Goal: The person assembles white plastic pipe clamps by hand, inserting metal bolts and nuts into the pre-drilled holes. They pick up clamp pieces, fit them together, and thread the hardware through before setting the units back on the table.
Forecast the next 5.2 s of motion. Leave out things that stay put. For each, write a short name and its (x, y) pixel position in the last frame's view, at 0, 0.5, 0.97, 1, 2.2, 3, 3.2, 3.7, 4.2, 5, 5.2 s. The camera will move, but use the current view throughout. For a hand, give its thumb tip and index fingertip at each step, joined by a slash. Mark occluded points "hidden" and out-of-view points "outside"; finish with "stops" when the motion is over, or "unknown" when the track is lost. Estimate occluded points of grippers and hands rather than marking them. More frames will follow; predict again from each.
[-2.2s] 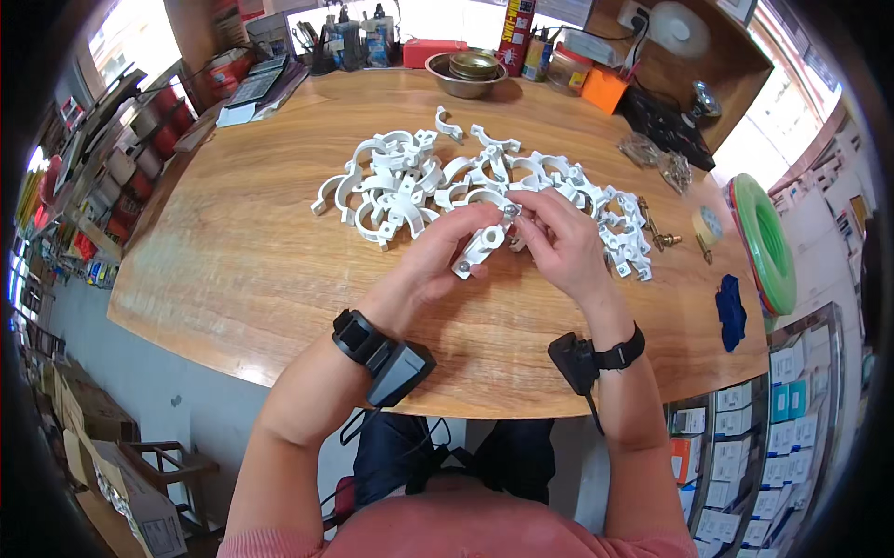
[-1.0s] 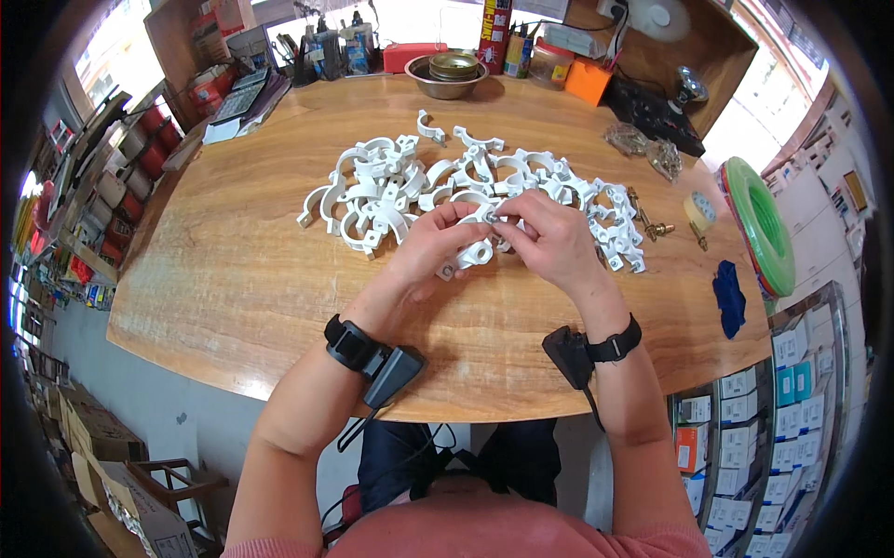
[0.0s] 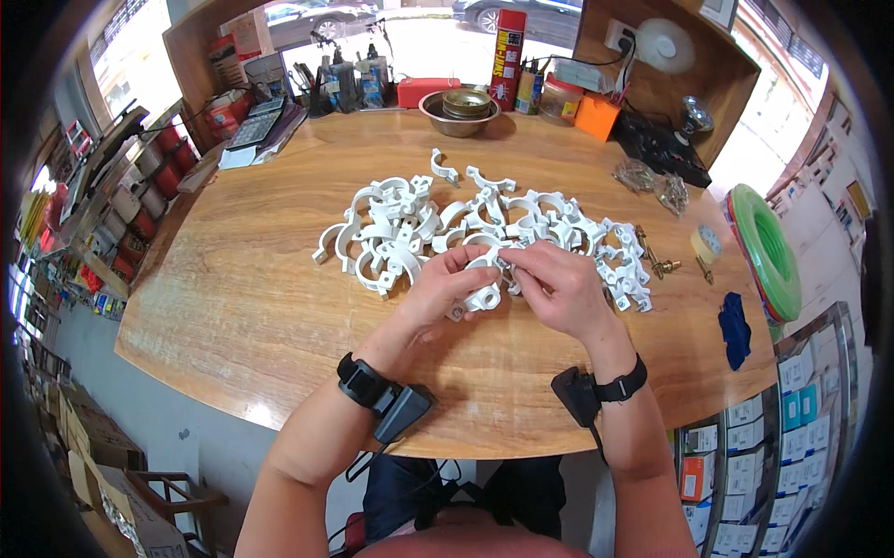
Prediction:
left hand: (495, 270)/(497, 257) (491, 268)/(494, 252) (494, 267)/(496, 254) (495, 268)/(496, 254) (490, 264)/(492, 247) (491, 265)/(491, 248) (491, 264)/(491, 247) (490, 263)/(490, 247) (492, 264)/(492, 249) (494, 264)/(499, 262) (486, 251)/(496, 251)

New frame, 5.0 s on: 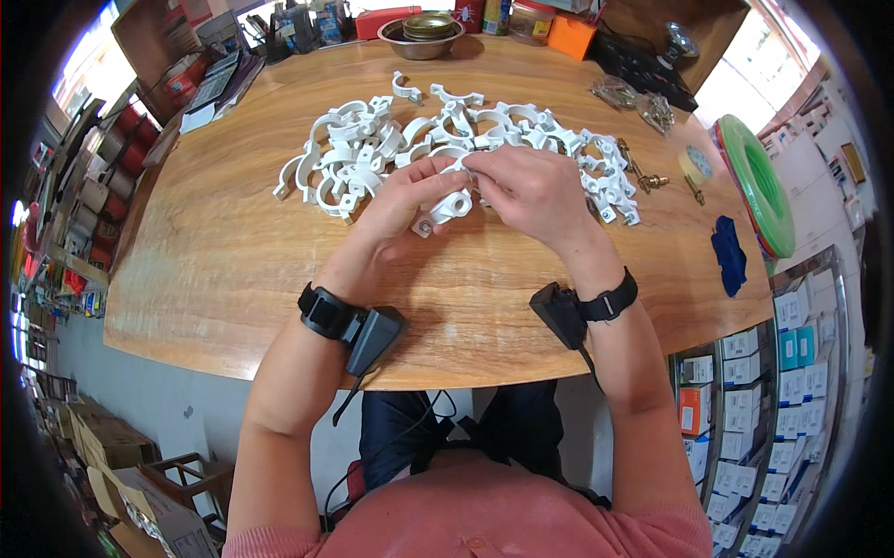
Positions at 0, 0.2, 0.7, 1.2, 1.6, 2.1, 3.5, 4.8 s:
white plastic ring pipe clamp: (447, 202) (450, 196) (465, 180) (465, 181) (446, 180) (429, 194) (444, 197) (445, 200)
brass expansion bolt: (638, 176) (638, 176) (638, 176) (638, 176) hidden hidden (462, 144) (462, 149)
left hand: (459, 172)/(466, 171) (450, 160)/(462, 161) (458, 168)/(464, 144) (458, 166)/(462, 148) (426, 150)/(445, 154) (399, 126)/(429, 150) (425, 138)/(439, 144) (430, 140)/(447, 146)
right hand: (486, 174)/(485, 166) (486, 173)/(483, 165) (491, 154)/(493, 146) (488, 154)/(488, 155) (635, 133)/(639, 134) (626, 174)/(633, 171) (480, 160)/(477, 142) (480, 160)/(485, 154)

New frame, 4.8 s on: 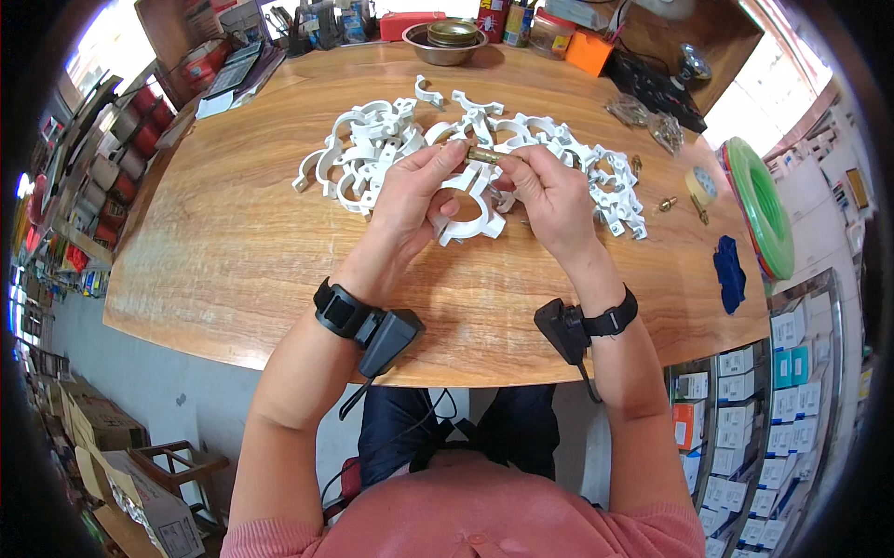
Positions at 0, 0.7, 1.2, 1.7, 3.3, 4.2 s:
white plastic ring pipe clamp: (467, 204) (460, 199) (432, 156) (437, 157) (418, 169) (415, 166)
brass expansion bolt: (489, 156) (501, 140) (512, 132) (514, 140) (488, 158) (488, 160)
left hand: (457, 145)/(471, 152) (438, 137)/(462, 152) (423, 122)/(447, 128) (418, 123)/(436, 128) (426, 141)/(450, 143) (422, 136)/(445, 141)
right hand: (504, 168)/(507, 163) (529, 138)/(510, 169) (546, 136)/(532, 141) (538, 147)/(535, 134) (518, 154)/(513, 153) (515, 152)/(509, 163)

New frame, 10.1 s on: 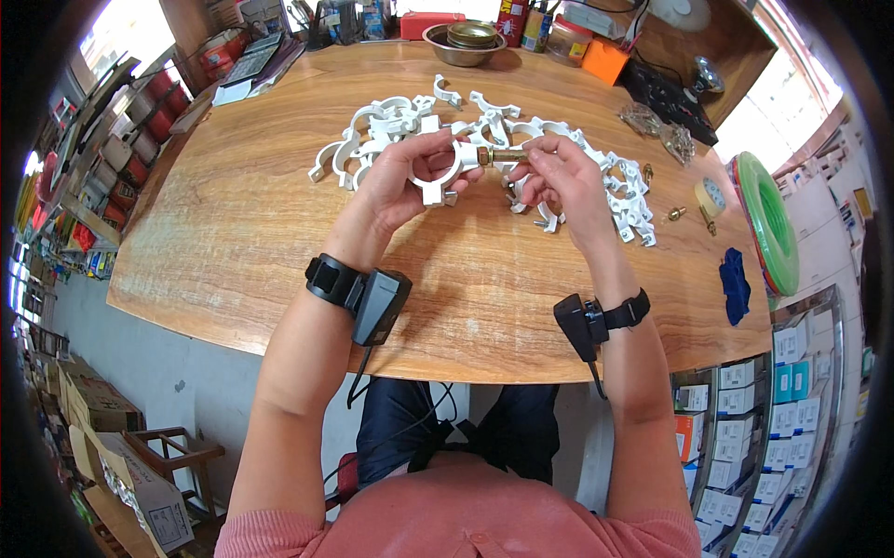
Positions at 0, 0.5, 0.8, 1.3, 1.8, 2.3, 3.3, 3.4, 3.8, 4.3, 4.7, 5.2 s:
white plastic ring pipe clamp: (436, 162) (439, 163) (440, 163) (439, 163) (440, 164) (443, 165) (466, 100) (453, 108) (417, 96) (209, 150) (181, 190) (176, 195)
brass expansion bolt: (506, 156) (507, 157) (508, 159) (508, 158) (510, 160) (512, 162) (527, 142) (515, 147) (457, 156) (224, 178) (205, 191) (183, 208)
left hand: (440, 132)/(465, 140) (445, 133)/(470, 141) (446, 131)/(470, 143) (445, 133)/(467, 141) (447, 134)/(469, 142) (449, 135)/(471, 142) (466, 134)/(497, 140) (483, 142)/(502, 146) (446, 124)/(464, 133) (238, 168)/(237, 178) (197, 199)/(195, 201) (170, 170)/(173, 174)
right hand: (536, 147)/(525, 159) (535, 146)/(527, 166) (535, 149)/(525, 165) (533, 152)/(523, 169) (535, 151)/(530, 179) (540, 150)/(535, 183) (549, 148)/(529, 166) (542, 151)/(516, 166) (498, 175)/(479, 178) (484, 195)/(473, 191) (497, 210)/(490, 207) (621, 124)/(608, 128)

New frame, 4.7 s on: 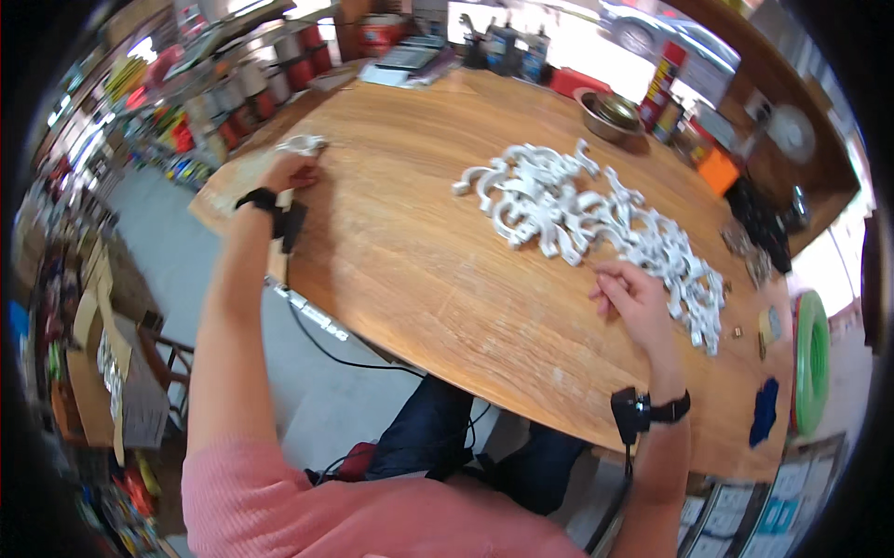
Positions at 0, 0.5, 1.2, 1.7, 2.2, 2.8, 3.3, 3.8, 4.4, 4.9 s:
brass expansion bolt: (334, 157) (305, 163) (317, 169) stops
white plastic clamp half with screws: hidden (670, 293) (668, 256) (666, 229) (633, 223) (627, 212) (630, 236) stops
left hand: (313, 160)/(310, 161) (303, 122)/(304, 127) (588, 169)/(591, 192) (598, 191)/(602, 212) (621, 214)/(638, 192) (640, 241)/(640, 221) (633, 270)/(631, 246) (636, 260)/(638, 219) (632, 255)/(633, 217) (632, 253)/(633, 215)
right hand: (605, 279)/(598, 274) (719, 235)/(707, 235) (620, 266)/(635, 269) (655, 241)/(652, 245) (650, 247)/(632, 238) (658, 255)/(652, 252) (643, 244)/(642, 242) (651, 240)/(642, 236) (649, 240)/(641, 232) (657, 235)/(636, 234)

